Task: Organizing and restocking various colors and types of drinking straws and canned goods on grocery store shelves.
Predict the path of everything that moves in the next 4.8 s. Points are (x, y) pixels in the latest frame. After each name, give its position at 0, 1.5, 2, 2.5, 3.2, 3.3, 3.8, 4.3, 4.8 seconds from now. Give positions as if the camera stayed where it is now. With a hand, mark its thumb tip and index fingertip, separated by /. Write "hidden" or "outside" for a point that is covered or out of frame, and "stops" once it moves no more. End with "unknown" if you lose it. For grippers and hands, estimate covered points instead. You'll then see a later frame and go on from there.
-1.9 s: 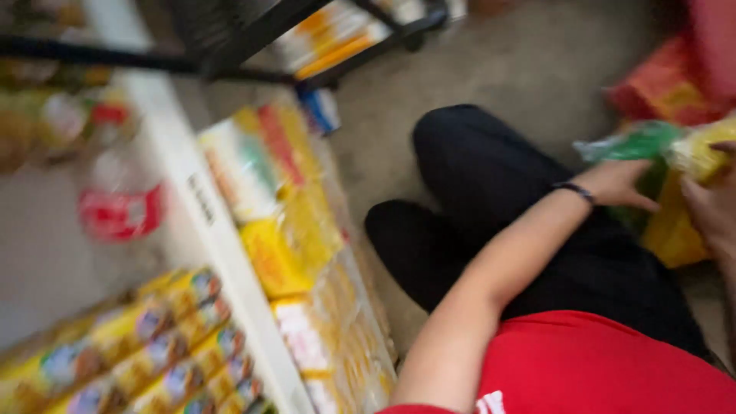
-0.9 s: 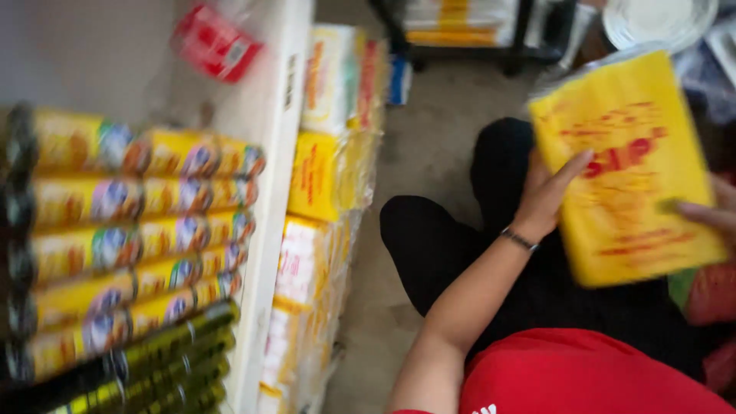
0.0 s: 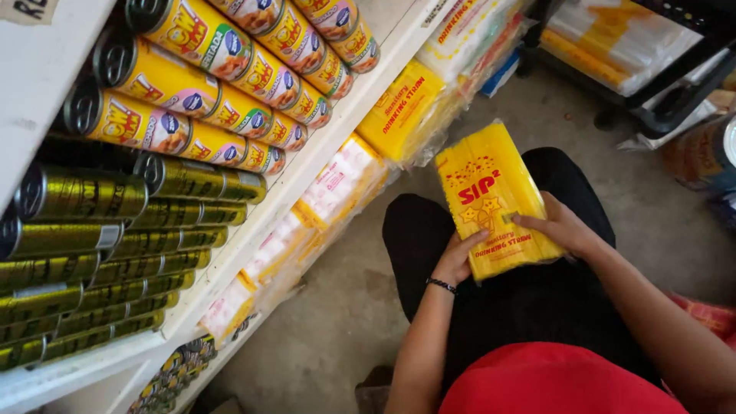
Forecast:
yellow pack of drinking straws: (495, 201) (505, 191) (494, 189) (463, 190) (443, 214) (443, 214) (456, 207) (513, 172) (542, 182)
empty Coca-Cola bottle: hidden hidden hidden (466, 157) (326, 316) (335, 315) (323, 270) (339, 264) (339, 264)
left hand: (487, 232)/(487, 215) (498, 245)/(503, 225) (489, 240)/(491, 220) (497, 220)/(471, 198) (385, 302)/(375, 307) (378, 310)/(375, 307) (363, 262)/(358, 262) (510, 235)/(521, 219) (543, 246)/(530, 206)

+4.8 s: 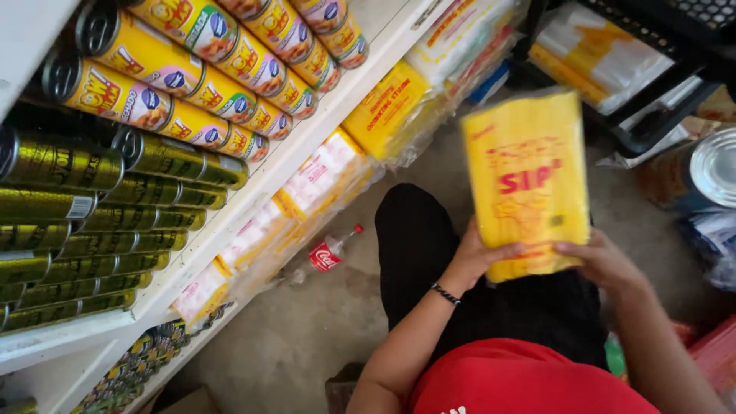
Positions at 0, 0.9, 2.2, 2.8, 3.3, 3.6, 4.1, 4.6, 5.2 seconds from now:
yellow pack of drinking straws: (527, 186) (601, 135) (604, 16) outside outside outside (592, 86) (661, 38) (461, 14)
left hand: (524, 247)/(515, 210) (590, 200)/(579, 179) (598, 109)/(565, 91) (546, 72)/(543, 66) outside outside (567, 97)/(559, 83) (582, 104)/(570, 72) (493, 68)/(463, 59)
right hand: (559, 246)/(548, 229) (635, 176)/(653, 143) (600, 91)/(605, 60) (560, 45)/(560, 19) outside unknown

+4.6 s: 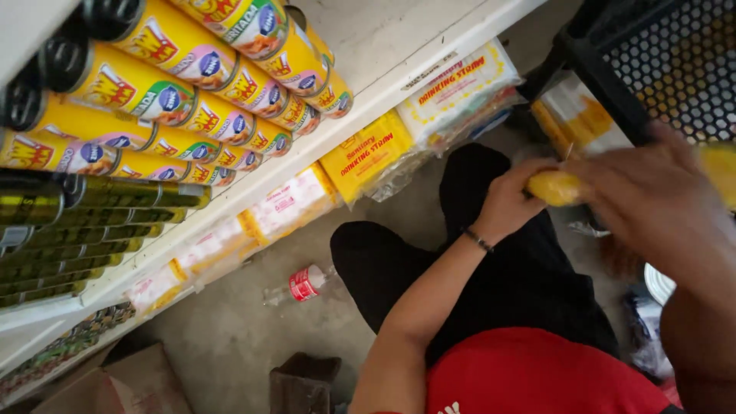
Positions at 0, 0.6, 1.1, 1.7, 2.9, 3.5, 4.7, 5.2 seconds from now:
yellow pack of drinking straws: (633, 182) (455, 81) (428, 11) stops
green pack of drinking straws: hidden hidden hidden hidden outside outside (453, 79) (436, 37)
left hand: (553, 198)/(551, 164) (464, 165)/(442, 138) (431, 147)/(383, 127) (424, 178)/(398, 153) (523, 412)/outside outside (461, 174)/(415, 153) (436, 89)/(362, 81)
right hand: (602, 201)/(582, 176) (552, 145)/(573, 99) (510, 77)/(540, 24) (481, 64)/(479, 40) outside outside (518, 113)/(522, 49) (511, 49)/(508, 13)

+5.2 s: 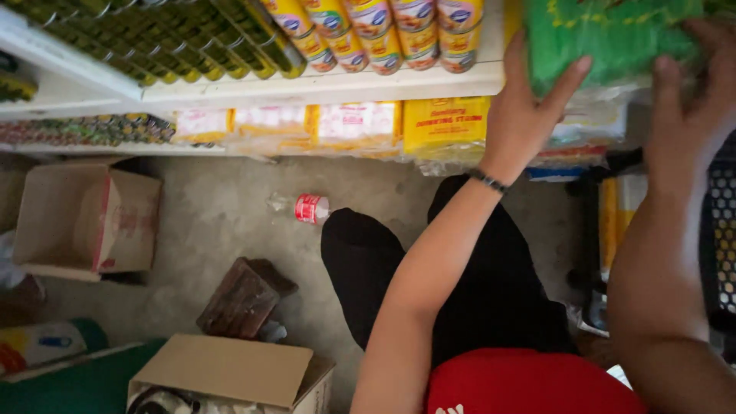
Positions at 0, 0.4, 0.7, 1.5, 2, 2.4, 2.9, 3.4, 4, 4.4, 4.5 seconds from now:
green pack of drinking straws: (609, 29) hidden hidden hidden hidden hidden hidden hidden hidden (405, 132) (405, 132)
red pack of drinking straws: outside outside outside outside outside outside (345, 364) (312, 238) (527, 137) (532, 104) (535, 100)
left hand: (585, 68)/(515, 32) (412, 239)/(378, 215) (313, 331)/(286, 327) outside outside outside outside (323, 365)/(294, 338) (452, 257)/(415, 201) (456, 190)/(422, 147) (455, 191)/(423, 158)

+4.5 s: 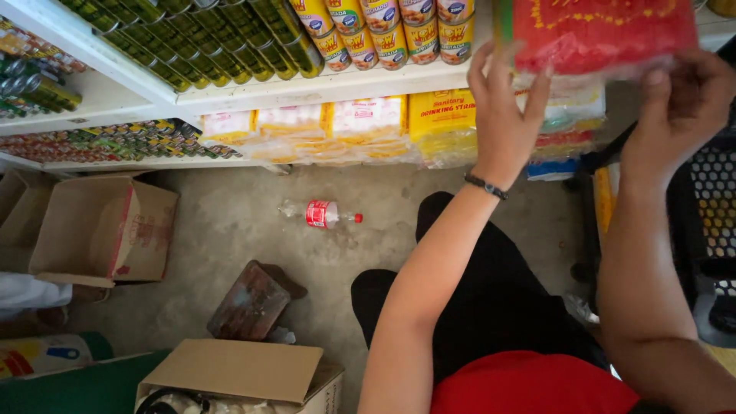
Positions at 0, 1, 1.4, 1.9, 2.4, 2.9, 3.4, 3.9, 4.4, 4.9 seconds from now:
red pack of drinking straws: outside outside outside outside outside (314, 392) (375, 258) (479, 215) (590, 209) (584, 123)
left hand: (552, 79)/(521, 47) (370, 371)/(359, 366) outside outside outside outside (388, 337)/(368, 315) (441, 281)/(412, 233) (497, 286)/(490, 249) (546, 195)/(495, 135)
right hand: (650, 82)/(685, 58) (361, 330)/(349, 322) outside outside outside (340, 388)/(305, 354) (424, 296)/(403, 269) (486, 247)/(486, 200) (544, 288)/(554, 241) (635, 188)/(686, 159)

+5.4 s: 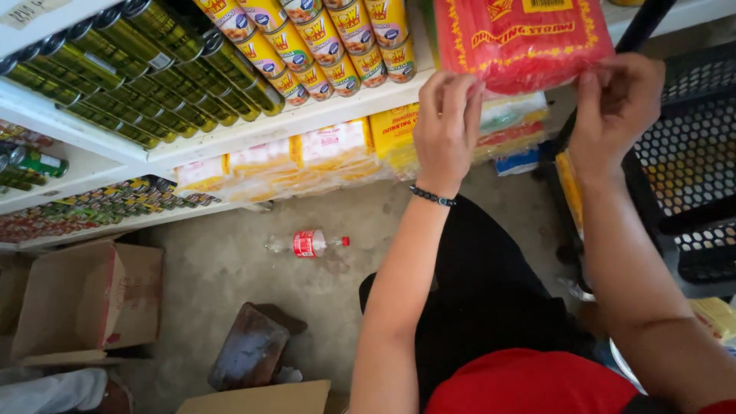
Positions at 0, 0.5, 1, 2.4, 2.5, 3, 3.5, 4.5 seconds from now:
red pack of drinking straws: (523, 32) (508, 13) (500, 8) (480, 35) hidden hidden hidden hidden
left hand: (478, 87)/(467, 73) (451, 41)/(452, 16) (449, 42)/(443, 32) (362, 268)/(330, 262) (347, 312)/(319, 312) outside outside outside
right hand: (592, 72)/(614, 64) (582, 29)/(584, 3) (557, 46)/outside (428, 216)/(422, 195) (398, 259)/(386, 245) (376, 413)/outside outside (339, 363)/(332, 361)

